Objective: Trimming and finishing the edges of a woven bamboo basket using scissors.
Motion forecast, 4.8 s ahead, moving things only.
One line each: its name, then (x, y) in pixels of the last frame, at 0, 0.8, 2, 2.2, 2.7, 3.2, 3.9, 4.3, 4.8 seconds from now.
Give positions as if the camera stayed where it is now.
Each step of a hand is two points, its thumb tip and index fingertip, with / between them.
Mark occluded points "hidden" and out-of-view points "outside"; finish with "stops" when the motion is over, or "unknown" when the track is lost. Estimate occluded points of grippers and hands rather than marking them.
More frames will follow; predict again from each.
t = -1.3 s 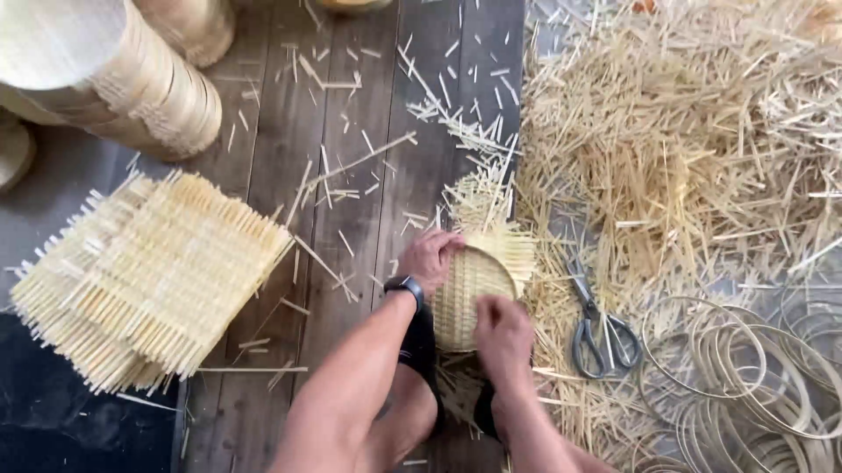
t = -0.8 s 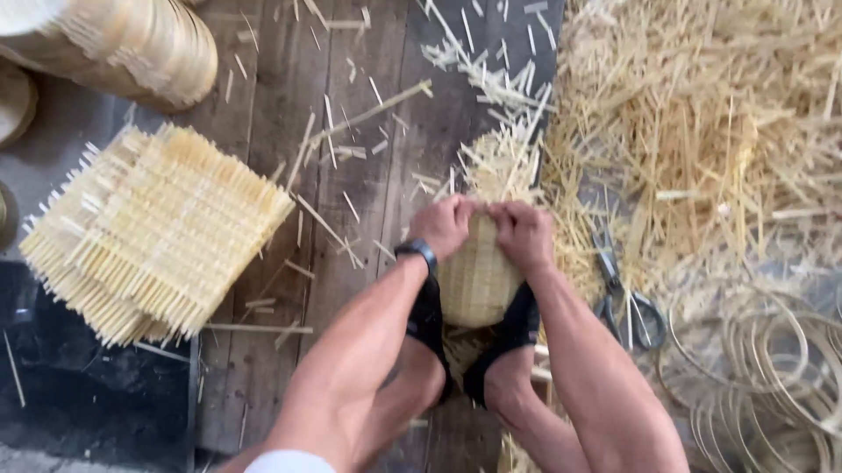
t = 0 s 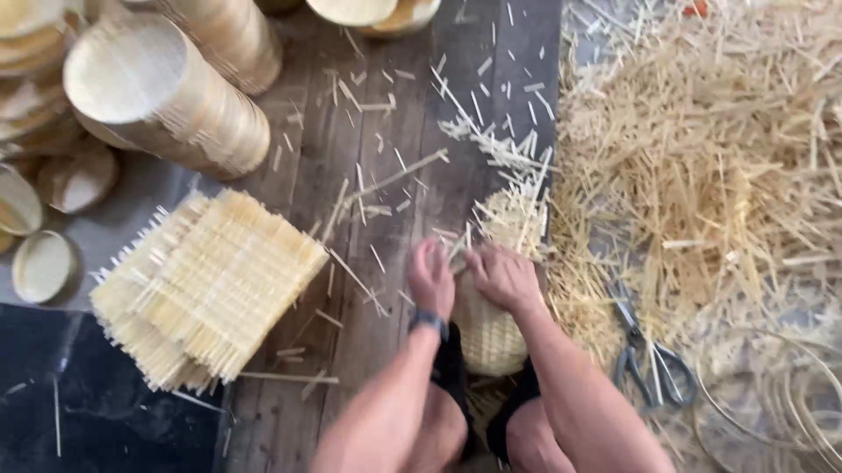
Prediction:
round woven bamboo basket on a wooden mold: (492, 317) (497, 288) (499, 296) (505, 303) (505, 306) (508, 317) (510, 324) (508, 329) (502, 325)
large metal scissors with blue-gray handles: (642, 347) (642, 347) (632, 359) (617, 379) (581, 322) (590, 320) (571, 312) stops
left hand: (455, 246)/(448, 241) (468, 271)/(457, 264) (524, 326)/(506, 258) (535, 332)/(485, 266) (534, 328)/(478, 278) (521, 351)/(501, 278) (536, 352)/(505, 281) (514, 373)/(528, 299) (516, 369)/(529, 303)
right hand: (473, 245)/(480, 253) (636, 282)/(651, 260) (602, 377)/(605, 370) (595, 368)/(619, 387) (603, 339)/(620, 337) (601, 333)/(626, 325) (575, 320)/(608, 316) (582, 329)/(606, 314) (590, 318)/(610, 317)

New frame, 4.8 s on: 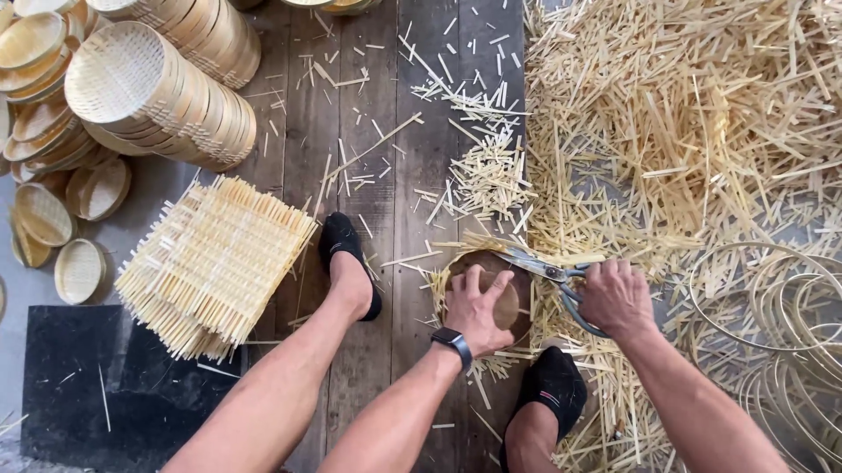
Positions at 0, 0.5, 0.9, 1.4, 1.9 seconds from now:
left hand: (504, 338)/(509, 273) (480, 352)/(513, 293) (492, 343)/(501, 280) (473, 347)/(511, 293) (506, 332)/(488, 269)
right hand: (582, 281)/(604, 278) (582, 290)/(598, 286) (579, 296)/(597, 296) (560, 301)/(600, 276) (571, 296)/(595, 271)

